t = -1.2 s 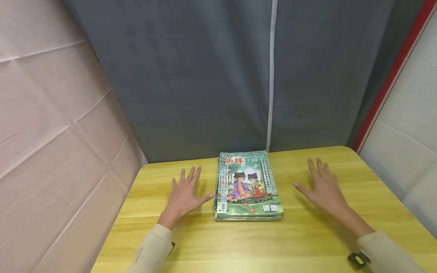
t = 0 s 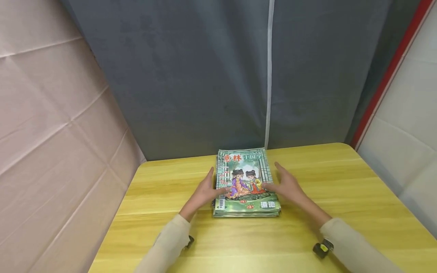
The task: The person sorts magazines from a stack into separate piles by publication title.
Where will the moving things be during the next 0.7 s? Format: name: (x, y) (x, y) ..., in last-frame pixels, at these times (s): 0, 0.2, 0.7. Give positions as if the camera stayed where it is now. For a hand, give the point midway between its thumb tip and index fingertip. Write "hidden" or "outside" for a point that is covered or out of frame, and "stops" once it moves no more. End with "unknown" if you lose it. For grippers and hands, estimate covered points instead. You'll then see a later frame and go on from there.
right hand: (270, 173) (267, 175) (261, 179)

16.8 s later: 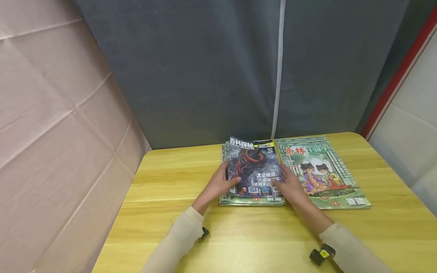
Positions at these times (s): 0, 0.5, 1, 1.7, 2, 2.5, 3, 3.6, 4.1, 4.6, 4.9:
dark purple science magazine: (253, 168) (256, 167) (249, 159) (216, 166) (204, 168) (194, 171) (190, 174) stops
left hand: (233, 168) (234, 168) (224, 164) (190, 169) (179, 171) (170, 173) (168, 174) (166, 172) (163, 172) (185, 163) (204, 163)
right hand: (278, 173) (284, 171) (278, 166) (241, 172) (229, 173) (217, 175) (213, 177) (205, 178) (217, 169) (247, 160) (265, 159)

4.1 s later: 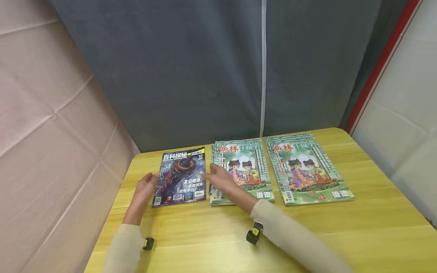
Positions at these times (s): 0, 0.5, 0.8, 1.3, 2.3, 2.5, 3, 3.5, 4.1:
green magazine with two cartoon girls: (241, 171) (241, 171) (241, 171) (241, 171) (241, 170) (241, 169) (244, 171) (256, 167) (295, 170)
left hand: (151, 175) (174, 165) (194, 164) (215, 165) (211, 163) (208, 163) (220, 161) (231, 160) (267, 166)
right hand: (206, 170) (236, 159) (253, 157) (260, 161) (262, 164) (265, 163) (267, 157) (279, 153) (318, 154)

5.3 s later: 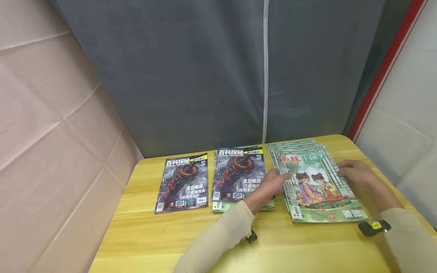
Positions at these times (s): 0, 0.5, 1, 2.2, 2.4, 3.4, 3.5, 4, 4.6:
dark purple science magazine: (240, 174) (240, 174) (240, 174) (240, 174) (242, 173) (244, 173) (245, 173) (247, 178) (229, 179)
left hand: (288, 173) (290, 174) (286, 171) (217, 170) (218, 176) (219, 172) (219, 171) (224, 173) (205, 178)

